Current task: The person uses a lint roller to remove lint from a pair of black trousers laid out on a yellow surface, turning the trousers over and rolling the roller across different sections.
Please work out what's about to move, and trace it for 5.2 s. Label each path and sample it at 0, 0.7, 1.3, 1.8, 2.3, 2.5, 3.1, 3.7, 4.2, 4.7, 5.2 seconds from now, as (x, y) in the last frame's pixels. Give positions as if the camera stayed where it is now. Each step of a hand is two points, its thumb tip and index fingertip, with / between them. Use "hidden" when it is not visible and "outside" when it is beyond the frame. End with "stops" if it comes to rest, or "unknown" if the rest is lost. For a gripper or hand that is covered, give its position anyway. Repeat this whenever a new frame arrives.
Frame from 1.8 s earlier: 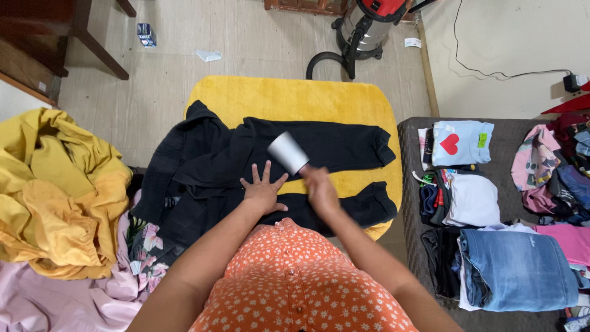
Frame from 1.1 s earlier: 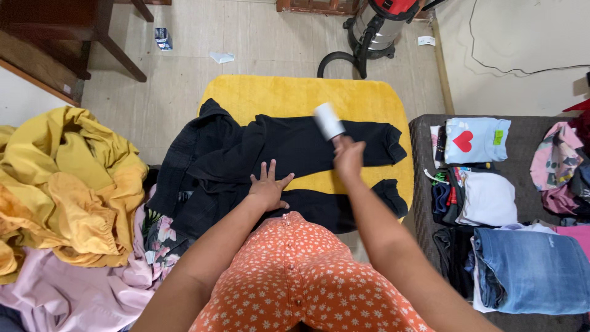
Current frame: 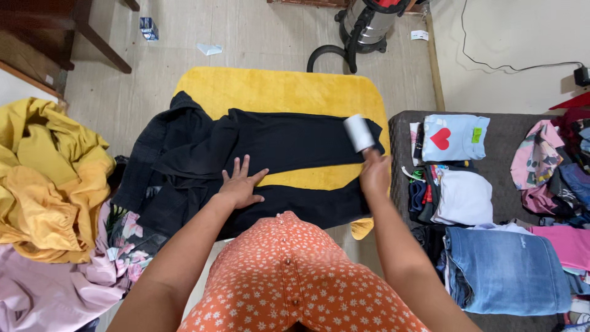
white lint roller with pink handle: (360, 134) (354, 119) (354, 120) (363, 131) (341, 139) (327, 152) (383, 127) (350, 118) (320, 121) (306, 110) (281, 108)
black trousers: (226, 164) (226, 164) (248, 165) (253, 176) (257, 178) (257, 174) (260, 186) (248, 158) stops
left hand: (262, 201)/(267, 169) (271, 189)/(269, 166) (284, 162)/(280, 154) (342, 203)/(341, 192) (264, 154)/(268, 148) (246, 128)/(245, 122) (151, 157)/(171, 150) (247, 150)/(242, 119) (254, 204)/(253, 174) (252, 203)/(251, 170) (245, 206)/(244, 173)
right hand: (368, 160)/(368, 151) (357, 145)/(355, 140) (365, 150)/(367, 139) (373, 167)/(376, 155) (356, 164)/(354, 155) (340, 178)/(340, 167) (371, 161)/(372, 154) (354, 143)/(356, 147) (331, 147)/(328, 139) (317, 135)/(314, 127) (294, 128)/(292, 126)

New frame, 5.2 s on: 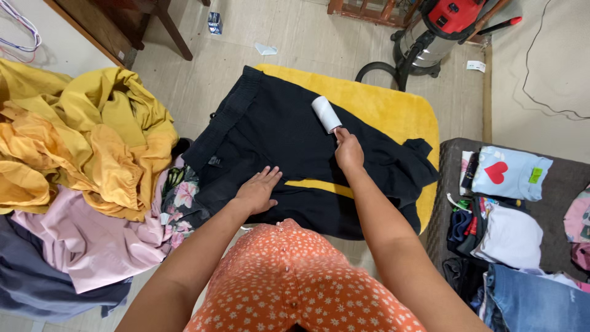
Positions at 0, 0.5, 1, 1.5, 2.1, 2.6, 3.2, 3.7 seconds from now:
white lint roller with pink handle: (326, 115) (313, 108) (305, 99) (298, 92) (292, 154) (339, 153) (317, 160) (358, 172)
left hand: (275, 203)/(280, 172) (272, 205)/(280, 175) (256, 201)/(261, 169) (255, 203)/(262, 171) (273, 205)/(277, 175) (274, 211)/(282, 184) (278, 210)/(284, 183) (284, 206)/(283, 181)
right hand: (335, 137)/(333, 134) (324, 130)/(322, 126) (313, 122)/(312, 118) (307, 112)/(305, 109) (306, 182)/(305, 173) (348, 173)/(342, 184) (332, 188)/(330, 183) (366, 201)/(363, 196)

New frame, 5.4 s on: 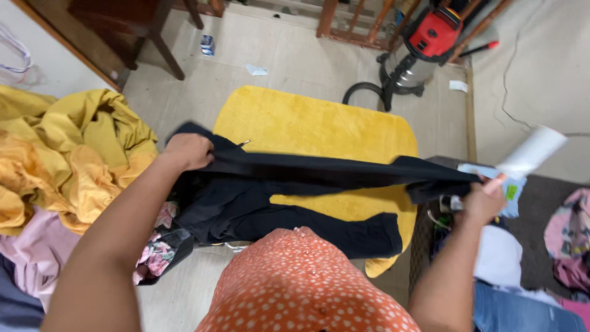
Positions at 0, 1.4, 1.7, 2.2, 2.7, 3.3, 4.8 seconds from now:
white lint roller with pink handle: (530, 154) (414, 75) (451, 86) (418, 170) (287, 184) (278, 167) (258, 180)
black trousers: (272, 184) (257, 113) (292, 69) (298, 144) (302, 145) (299, 144) (310, 146)
left hand: (211, 159)/(208, 152) (177, 29)/(175, 39) (163, 95)/(164, 99) (221, 211)/(219, 199) (258, 212)/(258, 208) (244, 236)/(252, 215) (216, 189)/(212, 195)
right hand: (481, 172)/(465, 175) (416, 120)/(424, 114) (465, 120)/(464, 117) (429, 199)/(436, 189) (312, 203)/(305, 195) (300, 186)/(294, 178) (276, 203)/(272, 196)

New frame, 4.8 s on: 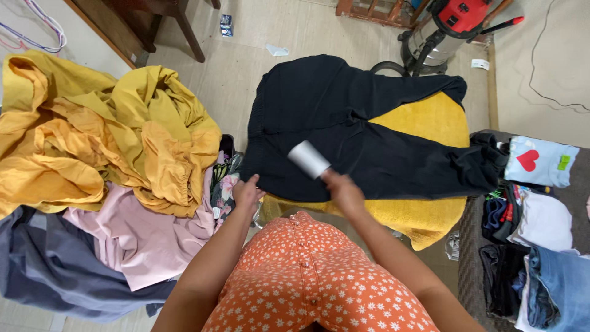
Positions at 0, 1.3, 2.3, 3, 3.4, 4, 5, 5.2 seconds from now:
white lint roller with pink handle: (310, 160) (408, 170) (421, 175) (370, 149) (363, 142) (368, 147) (395, 148) (318, 150)
black trousers: (350, 127) (331, 129) (330, 125) (332, 109) (323, 114) (320, 116) (317, 117) (311, 116)
left hand: (257, 173)/(252, 179) (255, 166)/(258, 169) (299, 145)/(302, 148) (261, 128)/(259, 127) (266, 131)/(266, 130) (282, 127)/(291, 131) (274, 159)/(272, 153) (275, 159)/(272, 159)
right hand: (329, 183)/(324, 176) (400, 196)/(398, 195) (422, 199)/(415, 201) (378, 181)/(380, 174) (368, 166)/(361, 165) (364, 173)/(364, 171) (387, 170)/(388, 167) (332, 176)/(328, 175)

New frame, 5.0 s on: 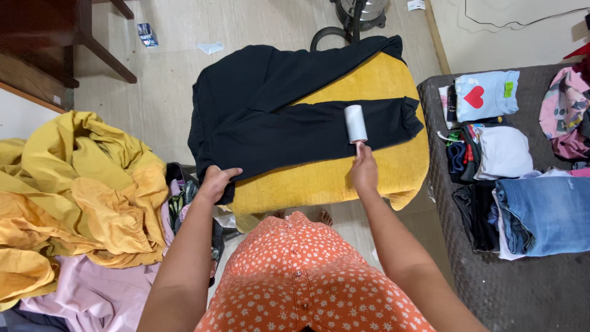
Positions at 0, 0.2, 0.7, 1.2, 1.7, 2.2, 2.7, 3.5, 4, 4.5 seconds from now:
white lint roller with pink handle: (356, 125) (281, 150) (401, 118) (398, 125) (377, 115) (406, 98) (379, 58) (419, 78) (363, 70) outside
black trousers: (272, 115) (265, 116) (273, 115) (273, 119) (275, 138) (247, 125) (278, 147) (282, 160) (295, 159) (273, 96)
left hand: (240, 170)/(237, 165) (241, 171)/(239, 170) (242, 171)/(239, 169) (242, 189)/(233, 194) (294, 146)/(295, 157) (256, 110)/(255, 107) (215, 152)/(221, 142) (191, 174)/(188, 167) (226, 128)/(227, 127) (195, 148)/(191, 136)
right hand: (354, 151)/(355, 146) (301, 172)/(298, 171) (398, 145)/(399, 139) (405, 143)/(402, 146) (384, 146)/(387, 143) (399, 133)/(400, 129) (358, 92)/(361, 90) (402, 118)/(404, 115) (369, 105)/(369, 99) (430, 41)/(434, 27)

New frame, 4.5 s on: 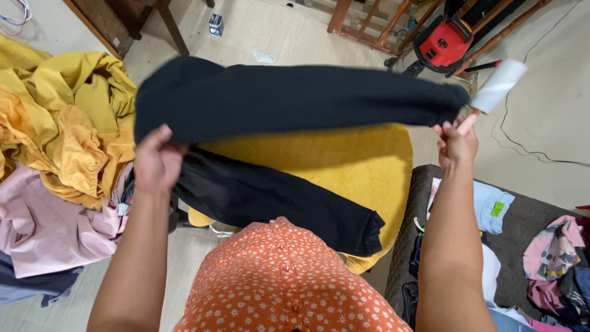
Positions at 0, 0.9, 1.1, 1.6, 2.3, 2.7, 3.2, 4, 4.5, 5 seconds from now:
white lint roller with pink handle: (497, 88) (357, 172) (404, 169) (377, 180) (391, 168) (316, 168) (301, 170) (296, 140) (317, 114) (337, 87)
black trousers: (267, 115) (269, 179) (269, 179) (269, 179) (269, 179) (269, 179) (269, 179) (269, 179) (273, 177) (279, 184)
left hand: (166, 132)/(169, 120) (268, 224)/(276, 185) (262, 228)/(274, 191) (259, 232)/(271, 194) (261, 230)/(272, 193) (261, 229)/(272, 193) (242, 216)/(237, 183) (212, 193)/(217, 183) (208, 192)/(211, 185) (190, 137)/(189, 133)
right hand: (446, 128)/(456, 118) (360, 200)/(362, 195) (394, 192)/(399, 188) (376, 205)/(375, 202) (386, 189)/(386, 188) (328, 198)/(325, 190) (312, 202)/(309, 191) (302, 168)/(303, 161) (327, 146)/(332, 139) (348, 123)/(350, 121)

